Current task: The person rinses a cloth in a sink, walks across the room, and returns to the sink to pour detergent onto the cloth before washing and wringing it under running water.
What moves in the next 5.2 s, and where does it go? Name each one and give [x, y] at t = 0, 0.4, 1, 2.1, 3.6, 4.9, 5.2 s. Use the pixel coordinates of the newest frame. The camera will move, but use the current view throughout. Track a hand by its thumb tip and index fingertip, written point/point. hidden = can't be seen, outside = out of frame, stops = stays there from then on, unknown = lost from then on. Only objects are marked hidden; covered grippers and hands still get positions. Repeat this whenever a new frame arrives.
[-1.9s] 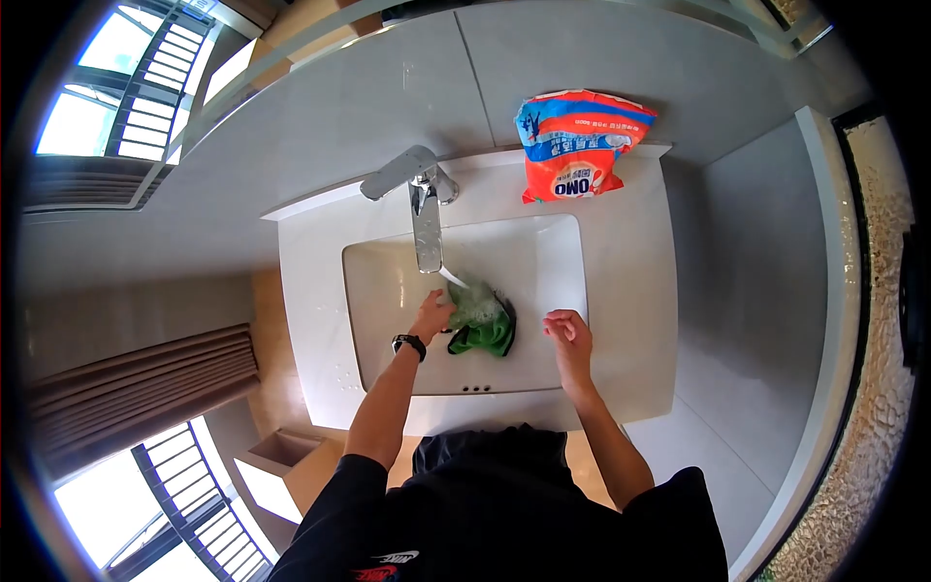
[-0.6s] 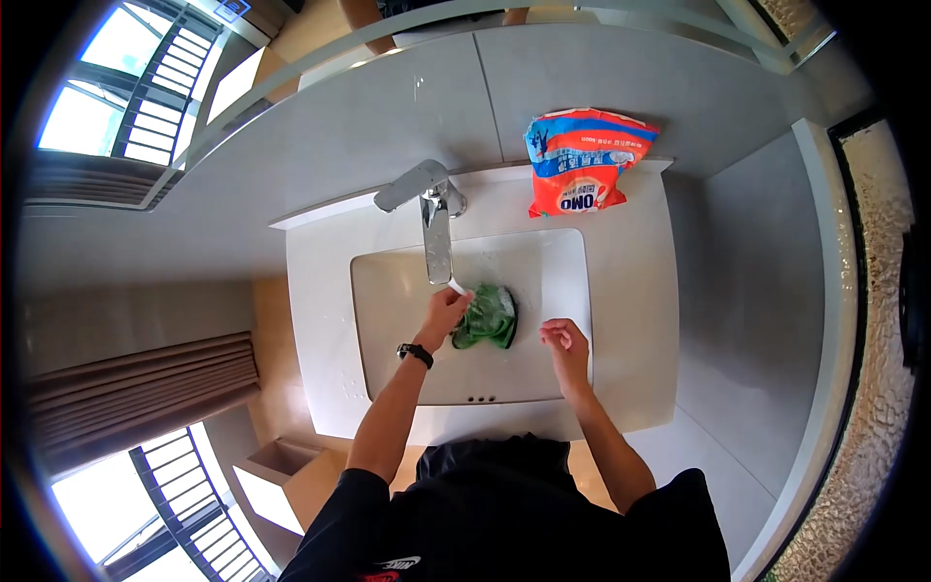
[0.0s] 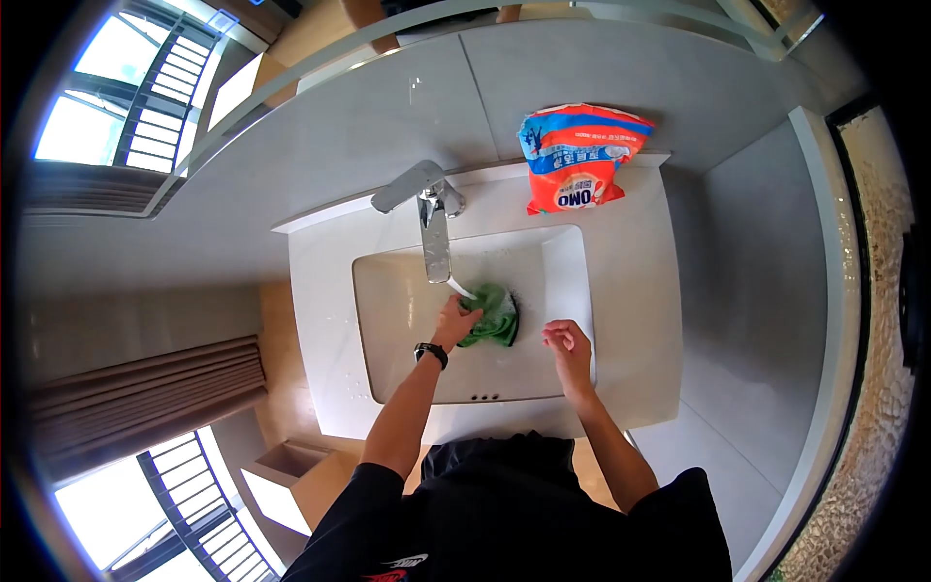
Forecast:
green and black cloth: [490, 316] [486, 312] [487, 312] [487, 316] [498, 325] [473, 333] [479, 341]
left hand: [478, 311]/[467, 301] [457, 288]/[460, 292] [475, 312]/[463, 301] [471, 323]/[463, 305] [502, 357]/[497, 326] [466, 332]/[484, 317] [460, 323]/[488, 319]
right hand: [549, 332]/[548, 329] [552, 332]/[551, 328] [558, 320]/[557, 315] [389, 250]/[368, 213] [520, 336]/[515, 329] [462, 339]/[476, 295] [479, 312]/[489, 287]

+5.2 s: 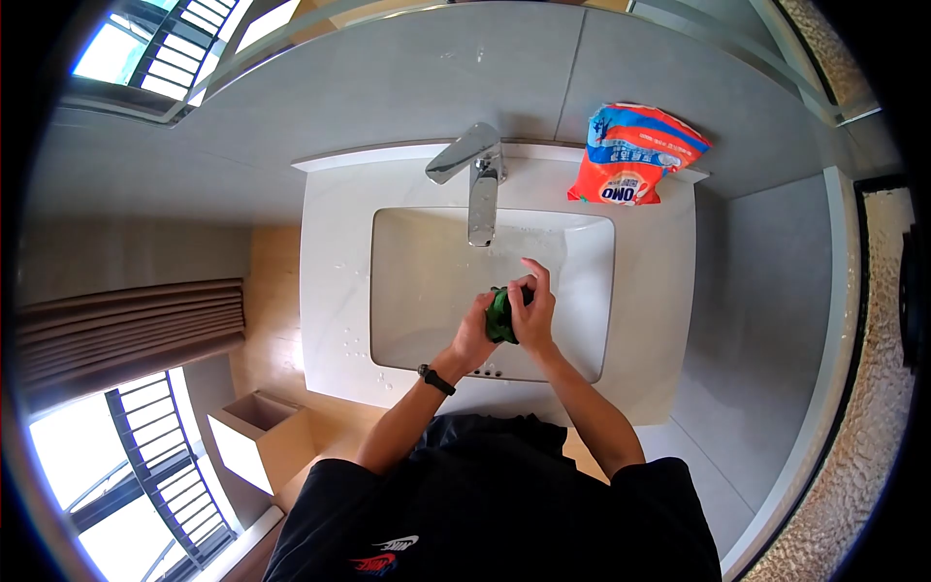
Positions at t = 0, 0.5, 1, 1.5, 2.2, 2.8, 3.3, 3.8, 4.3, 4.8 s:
green and black cloth: [503, 314] [488, 323] [489, 314] [499, 318] [509, 312] [538, 335] [527, 325] [513, 313] [512, 327] [527, 331]
left hand: [487, 293]/[515, 294] [499, 334]/[509, 301] [505, 331]/[505, 304] [515, 335]/[518, 309] [523, 317]/[515, 296] [535, 344]/[528, 335] [530, 346]/[529, 338] [522, 319]/[517, 306] [529, 346]/[532, 325] [544, 361]/[545, 337]
right hand: [510, 284]/[525, 262] [491, 283]/[493, 262] [462, 317]/[467, 270] [472, 303]/[466, 276] [481, 329]/[523, 248] [500, 330]/[502, 282] [496, 326]/[482, 287] [471, 314]/[490, 266] [494, 311]/[495, 306] [514, 310]/[513, 298]

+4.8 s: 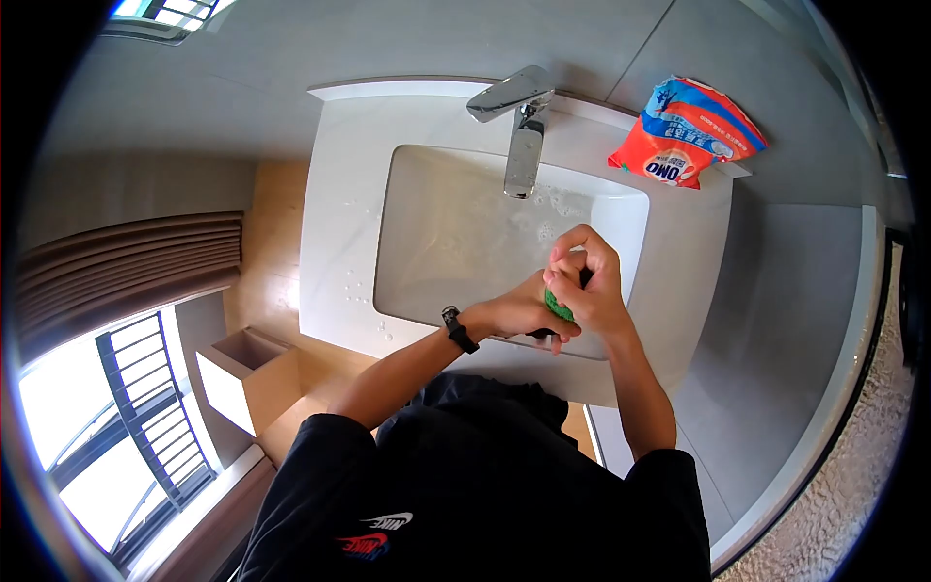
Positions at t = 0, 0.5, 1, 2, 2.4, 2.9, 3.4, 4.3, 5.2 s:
green and black cloth: [560, 300] [561, 280] [582, 292] [561, 299] [548, 280] [523, 217] [519, 229] [517, 231] [548, 284]
left hand: [572, 334]/[576, 309] [571, 296]/[571, 281] [510, 259]/[516, 224] [466, 147]/[482, 141] [471, 171]/[489, 153] [537, 237]/[526, 220] [518, 200]/[533, 204] [537, 258]/[520, 203] [557, 304]/[555, 286]
right hand: [550, 275]/[552, 261] [558, 266]/[582, 236] [602, 259]/[605, 243] [578, 268]/[583, 249] [580, 243]/[583, 227] [577, 187]/[564, 172] [630, 192]/[610, 172] [545, 238]/[583, 194] [552, 241]/[531, 233]

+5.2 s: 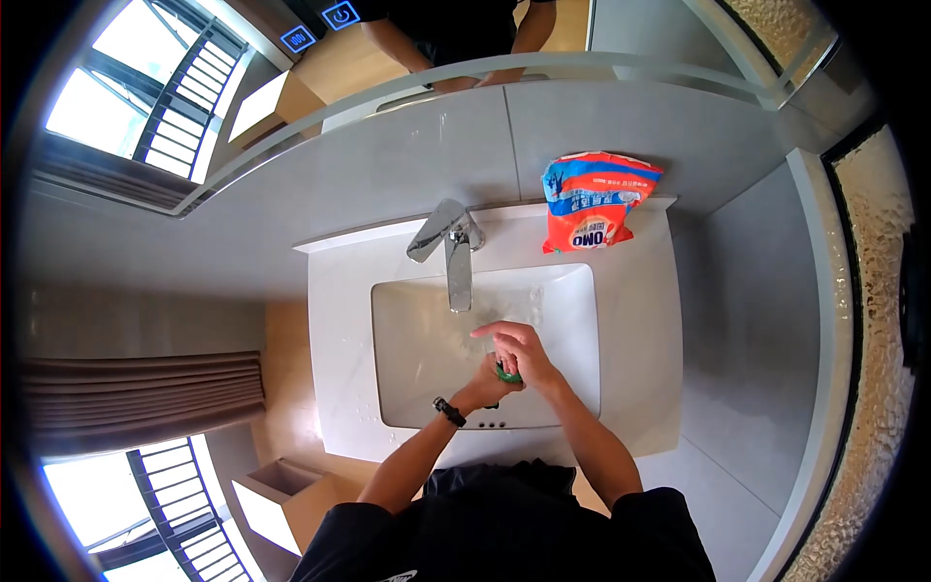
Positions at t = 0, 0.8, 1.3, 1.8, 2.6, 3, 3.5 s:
green and black cloth: [508, 371] [512, 384] [507, 395] [514, 375] [530, 398] [550, 363] [566, 379]
left hand: [526, 386]/[522, 371] [526, 386]/[521, 371] [534, 401]/[532, 386] [525, 375]/[518, 370] [553, 411]/[550, 390] [542, 370]/[536, 358] [577, 396]/[575, 386]
right hand: [495, 336]/[477, 335] [501, 346]/[501, 332] [493, 353]/[478, 344] [493, 379]/[516, 324] [525, 364]/[499, 348] [543, 355]/[563, 317] [543, 377]/[534, 374]

